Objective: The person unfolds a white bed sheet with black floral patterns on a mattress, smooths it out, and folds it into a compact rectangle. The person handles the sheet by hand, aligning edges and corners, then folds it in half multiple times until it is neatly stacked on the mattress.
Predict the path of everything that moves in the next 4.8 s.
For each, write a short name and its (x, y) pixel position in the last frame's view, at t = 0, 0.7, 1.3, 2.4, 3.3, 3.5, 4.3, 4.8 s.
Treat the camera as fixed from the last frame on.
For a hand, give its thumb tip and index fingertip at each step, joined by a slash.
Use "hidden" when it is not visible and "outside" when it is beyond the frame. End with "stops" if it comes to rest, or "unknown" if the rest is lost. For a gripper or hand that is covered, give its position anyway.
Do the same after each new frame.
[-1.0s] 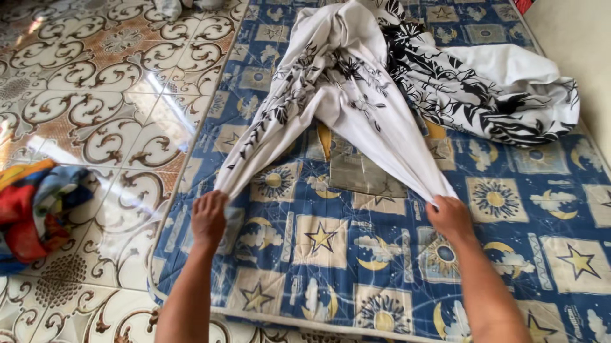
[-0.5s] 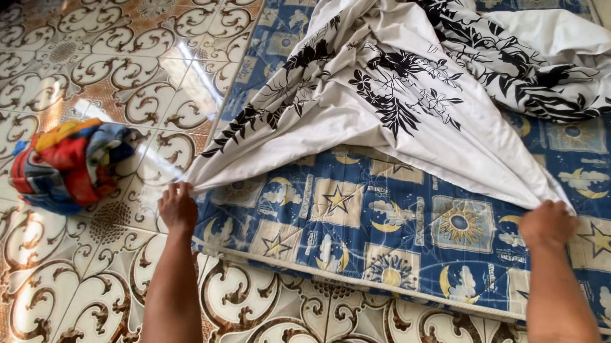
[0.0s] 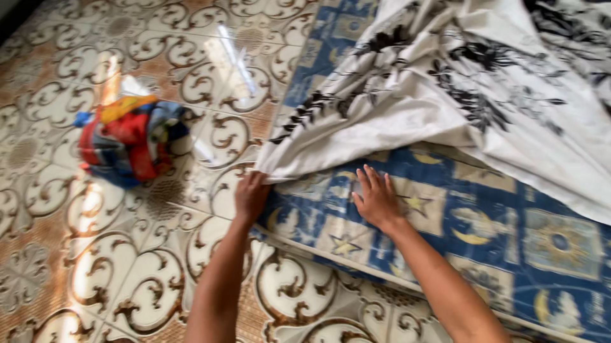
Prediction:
white bed sheet with black floral pattern: (453, 81) (408, 90) (369, 104) (376, 114) (365, 116) (369, 113) (385, 104) (381, 91)
left hand: (268, 185)/(265, 177) (262, 168)/(264, 167) (225, 149)/(214, 144) (248, 165)/(255, 170) (286, 204)/(287, 201) (283, 206)/(284, 203) (398, 200)/(398, 171) (399, 170)/(400, 165)
right hand: (354, 195)/(361, 170) (327, 159)/(323, 158) (362, 188)/(347, 177) (333, 211)/(309, 195) (334, 192)/(343, 172) (340, 194)/(347, 175) (403, 199)/(401, 175) (423, 157)/(421, 153)

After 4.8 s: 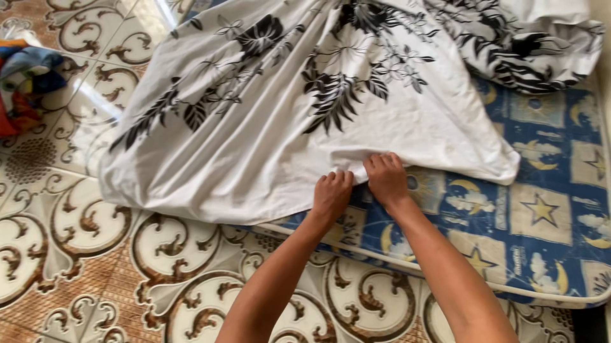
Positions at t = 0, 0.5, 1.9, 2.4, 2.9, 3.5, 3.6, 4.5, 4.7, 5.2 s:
white bed sheet with black floral pattern: (320, 95) (296, 97) (279, 109) (285, 109) (258, 118) (229, 110) (230, 106) (267, 79) (260, 90) (260, 113)
left hand: (347, 185)/(348, 179) (323, 220)/(325, 218) (391, 241)/(387, 234) (400, 256)/(398, 236) (395, 248)/(400, 241) (381, 245)/(371, 229) (380, 254)/(371, 227) (378, 261)/(384, 246) (391, 269)/(398, 245) (388, 263)/(393, 235)
right hand: (372, 168)/(369, 162) (423, 183)/(416, 186) (477, 201)/(463, 206) (401, 161)/(410, 166) (456, 192)/(445, 188) (397, 180)/(402, 184) (380, 168)/(388, 170) (433, 219)/(433, 218) (433, 222)/(432, 225) (397, 221)/(404, 209)

